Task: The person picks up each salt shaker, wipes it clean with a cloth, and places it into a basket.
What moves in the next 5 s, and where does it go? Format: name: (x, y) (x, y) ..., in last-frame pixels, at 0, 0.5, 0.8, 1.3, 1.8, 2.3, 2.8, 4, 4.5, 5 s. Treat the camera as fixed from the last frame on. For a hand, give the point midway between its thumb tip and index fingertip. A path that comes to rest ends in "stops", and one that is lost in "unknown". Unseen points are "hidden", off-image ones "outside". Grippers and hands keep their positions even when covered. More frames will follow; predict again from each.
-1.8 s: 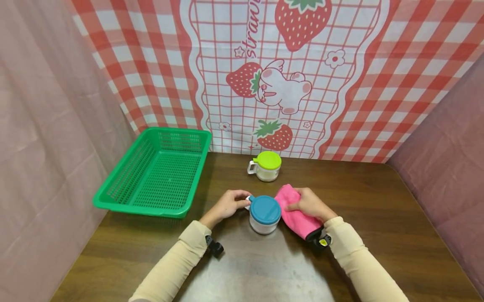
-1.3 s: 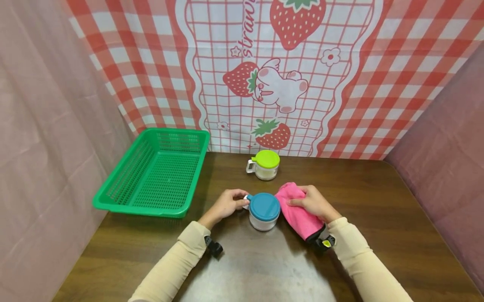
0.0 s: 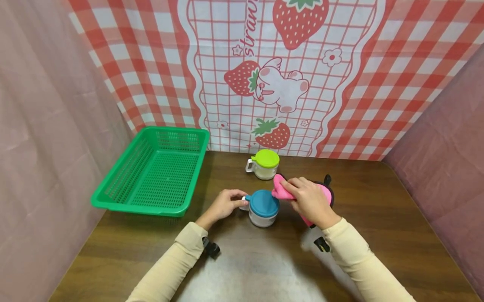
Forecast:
pink cloth with black trim: (301, 196) (297, 202) (296, 205) (295, 205) (294, 205) (294, 205) (288, 207) (281, 203) (289, 202) (295, 207)
right hand: (288, 188) (284, 200) (284, 205) (281, 205) (281, 205) (281, 204) (274, 209) (264, 192) (271, 190) (279, 194)

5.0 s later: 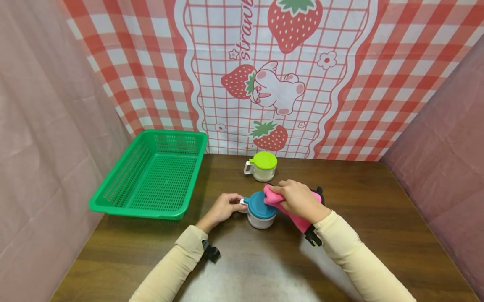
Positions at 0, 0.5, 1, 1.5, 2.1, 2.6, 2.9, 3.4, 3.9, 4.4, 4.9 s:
pink cloth with black trim: (293, 208) (293, 214) (292, 215) (285, 215) (273, 210) (272, 206) (274, 204) (280, 200) (291, 207) (293, 215) (291, 215)
right hand: (277, 196) (276, 204) (275, 209) (268, 209) (255, 203) (255, 196) (258, 192) (263, 183) (276, 189) (277, 201) (274, 202)

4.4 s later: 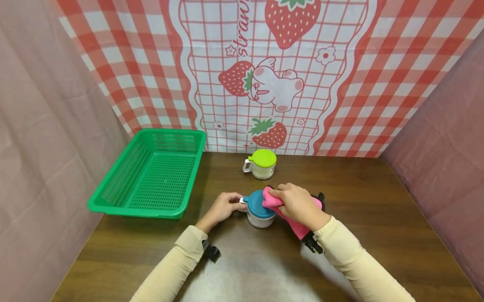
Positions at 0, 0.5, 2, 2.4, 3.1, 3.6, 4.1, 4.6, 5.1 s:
pink cloth with black trim: (293, 212) (291, 212) (291, 212) (291, 212) (278, 208) (277, 205) (278, 199) (285, 200) (290, 203)
right hand: (277, 198) (274, 200) (275, 198) (275, 200) (262, 199) (261, 194) (262, 184) (270, 183) (276, 184)

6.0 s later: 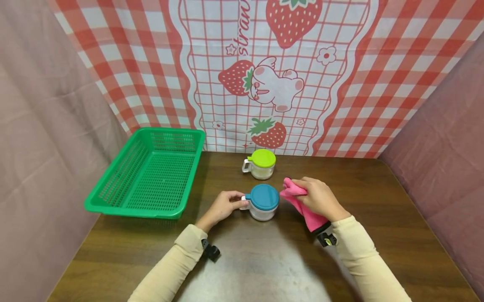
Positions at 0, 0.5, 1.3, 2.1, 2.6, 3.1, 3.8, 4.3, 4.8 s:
salt shaker with blue lid: (264, 202) (264, 202) (264, 202) (264, 202) (264, 202) (262, 198) (251, 182) (241, 169) (229, 158)
pink cloth with black trim: (306, 208) (315, 211) (317, 214) (317, 217) (318, 217) (318, 217) (323, 219) stops
left hand: (252, 200) (253, 200) (253, 200) (253, 199) (253, 200) (250, 196) (240, 182) (228, 168) (216, 157)
right hand: (293, 188) (304, 192) (307, 196) (307, 198) (308, 199) (308, 200) (313, 201) stops

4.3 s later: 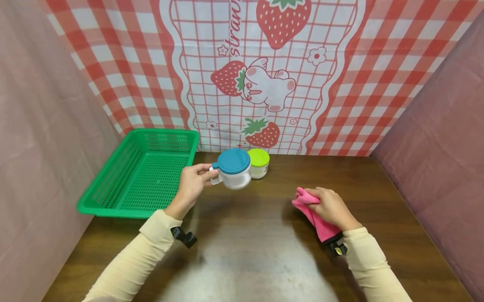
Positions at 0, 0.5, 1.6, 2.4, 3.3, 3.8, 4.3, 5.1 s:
salt shaker with blue lid: (234, 169) (223, 157) (189, 142) (170, 137) (159, 140) (158, 144) (157, 150) (156, 154)
left hand: (222, 168) (210, 158) (179, 143) (162, 139) (154, 142) (152, 146) (153, 151) (152, 158)

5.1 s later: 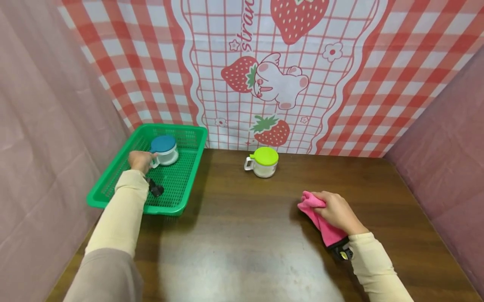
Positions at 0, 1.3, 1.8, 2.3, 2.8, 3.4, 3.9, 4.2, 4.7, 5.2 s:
left hand: (160, 154) (172, 132) (193, 128) (209, 129) (223, 134) (241, 148) (250, 155) (252, 157) (255, 158) (256, 158)

